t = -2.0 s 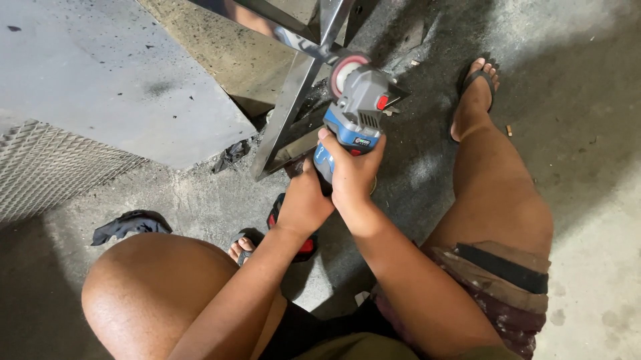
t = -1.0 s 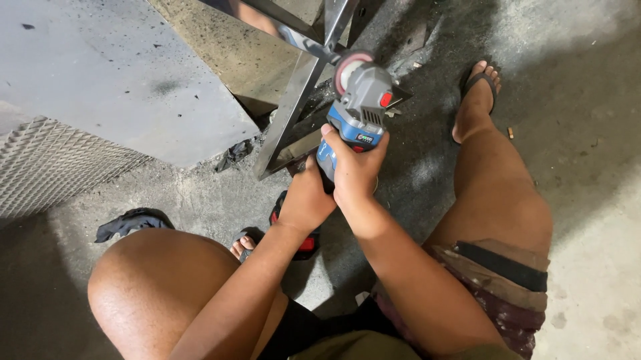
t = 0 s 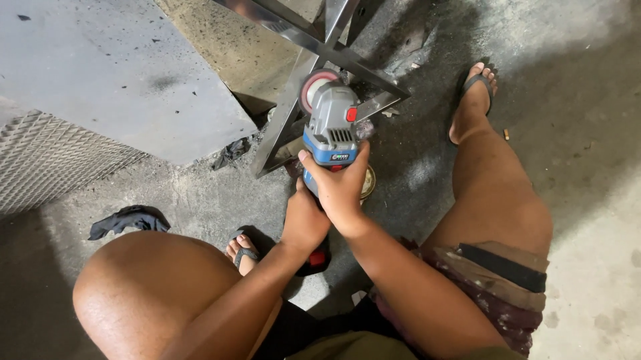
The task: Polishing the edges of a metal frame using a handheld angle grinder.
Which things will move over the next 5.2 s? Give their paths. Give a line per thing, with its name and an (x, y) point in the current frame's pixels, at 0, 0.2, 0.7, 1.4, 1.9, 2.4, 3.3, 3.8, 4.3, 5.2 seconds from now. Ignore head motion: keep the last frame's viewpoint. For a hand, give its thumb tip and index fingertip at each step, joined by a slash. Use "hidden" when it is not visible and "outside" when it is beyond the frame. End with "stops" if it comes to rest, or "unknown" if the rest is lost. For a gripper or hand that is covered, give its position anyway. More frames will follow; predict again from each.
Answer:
blue and gray cordless angle grinder: (330, 148) (332, 146) (329, 147) (325, 149) (330, 146) (331, 138) (331, 136) (328, 135) (338, 139) (347, 143)
left hand: (334, 201)/(302, 180) (336, 201)/(303, 179) (337, 199)/(303, 175) (338, 198)/(303, 174) (339, 201)/(305, 180) (339, 194)/(304, 170) (339, 192)/(305, 164) (339, 191)/(303, 165) (338, 198)/(304, 169) (344, 199)/(317, 171)
right hand: (295, 155)/(340, 138) (297, 152)/(345, 133) (293, 155)/(342, 132) (292, 160)/(335, 136) (295, 156)/(339, 135) (294, 147)/(341, 127) (296, 141)/(345, 124) (291, 141)/(342, 122) (298, 137)/(347, 128) (321, 147)/(359, 131)

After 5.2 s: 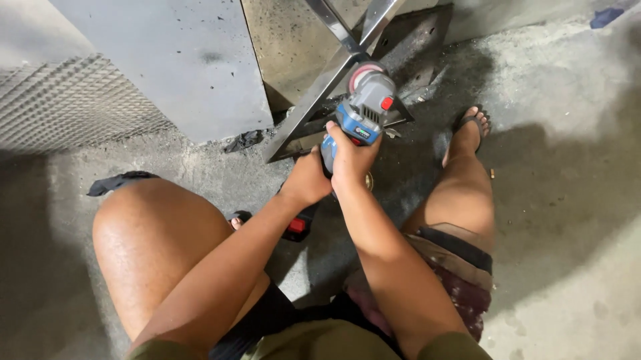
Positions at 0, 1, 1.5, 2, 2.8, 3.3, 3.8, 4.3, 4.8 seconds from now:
blue and gray cordless angle grinder: (352, 126) (342, 114) (342, 114) (341, 116) (345, 116) (344, 116) (343, 110) (345, 113) (343, 116)
left hand: (340, 176)/(320, 151) (338, 162)/(312, 141) (333, 160)/(310, 139) (332, 161)/(305, 138) (329, 163)/(306, 138) (331, 159)/(308, 136) (334, 156)/(307, 134) (330, 160)/(309, 138) (326, 161)/(305, 138)
right hand: (331, 122)/(364, 117) (315, 108)/(348, 103) (319, 110)/(346, 103) (312, 108)/(343, 102) (317, 107)/(347, 105) (317, 106)/(356, 100) (313, 105)/(355, 97) (316, 105)/(356, 100) (315, 110)/(352, 102)

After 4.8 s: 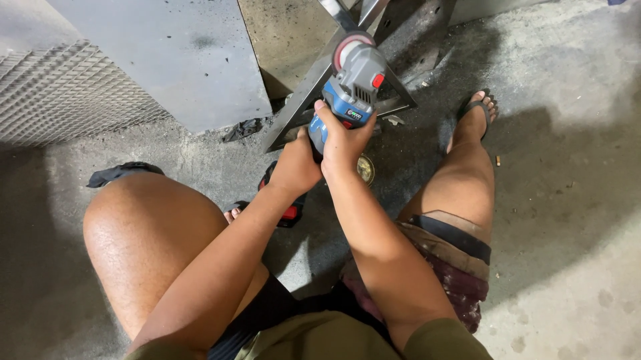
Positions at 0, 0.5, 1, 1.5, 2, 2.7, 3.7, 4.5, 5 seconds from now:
right hand: (315, 101)/(355, 94) (310, 99)/(353, 91) (315, 100)/(355, 95) (323, 99)/(358, 96) (316, 95)/(358, 92) (328, 97)/(363, 95) stops

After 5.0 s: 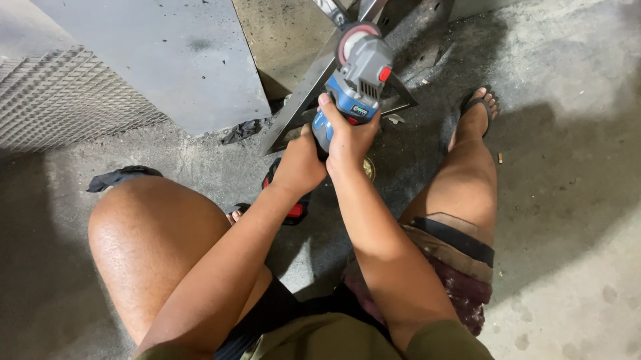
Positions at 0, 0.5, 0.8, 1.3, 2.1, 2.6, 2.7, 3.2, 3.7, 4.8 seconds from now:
blue and gray cordless angle grinder: (350, 104) (354, 107) (349, 103) (349, 108) (349, 124) stops
left hand: (327, 154)/(307, 127) (330, 153)/(309, 128) (328, 153)/(306, 124) (327, 155)/(306, 129) (329, 170)/(309, 152) (332, 179)/(309, 154) stops
right hand: (323, 94)/(359, 89) (331, 95)/(363, 93) (320, 94)/(357, 89) (323, 100)/(357, 94) (330, 113)/(362, 109) (320, 120)/(354, 114) stops

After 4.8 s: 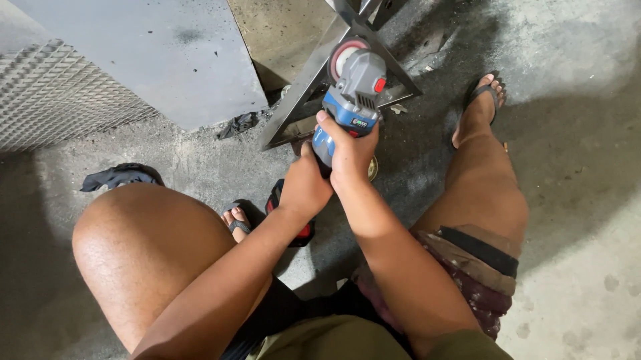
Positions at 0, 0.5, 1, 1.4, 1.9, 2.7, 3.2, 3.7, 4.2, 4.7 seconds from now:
blue and gray cordless angle grinder: (348, 116) (346, 121) (352, 116) (348, 116) (343, 119) (345, 120) (350, 110) (347, 112) (349, 109) (352, 103)
left hand: (335, 172)/(306, 145) (337, 178)/(309, 152) (330, 174)/(308, 147) (325, 184)/(303, 152) (327, 187)/(302, 160) (327, 182)/(304, 153) (330, 170)/(303, 144) (328, 173)/(303, 145) (329, 171)/(303, 145) (331, 161)/(306, 140)
right hand: (316, 112)/(350, 104) (316, 114)/(355, 105) (328, 107)/(361, 104) (324, 110)/(341, 108) (315, 119)/(335, 113) (318, 117)/(338, 111) (321, 107)/(340, 101) (319, 108)/(338, 101) (319, 107)/(341, 100) (322, 103)/(344, 93)

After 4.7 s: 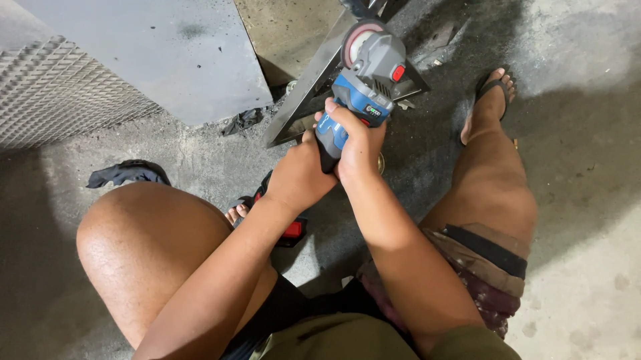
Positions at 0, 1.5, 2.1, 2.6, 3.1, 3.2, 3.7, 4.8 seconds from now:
blue and gray cordless angle grinder: (358, 104) (361, 104) (351, 114) (359, 104) (352, 111) (353, 109) (347, 116) (353, 110)
left hand: (336, 163)/(310, 141) (338, 162)/(314, 141) (327, 173)/(306, 148) (335, 167)/(313, 146) (330, 170)/(308, 146) (333, 167)/(311, 143) (330, 178)/(308, 153) (332, 170)/(310, 144)
right hand: (326, 104)/(349, 94) (331, 102)/(348, 94) (321, 114)/(338, 105) (328, 103)/(350, 94) (321, 111)/(342, 102) (322, 109)/(344, 99) (318, 117)/(337, 108) (322, 109)/(343, 100)

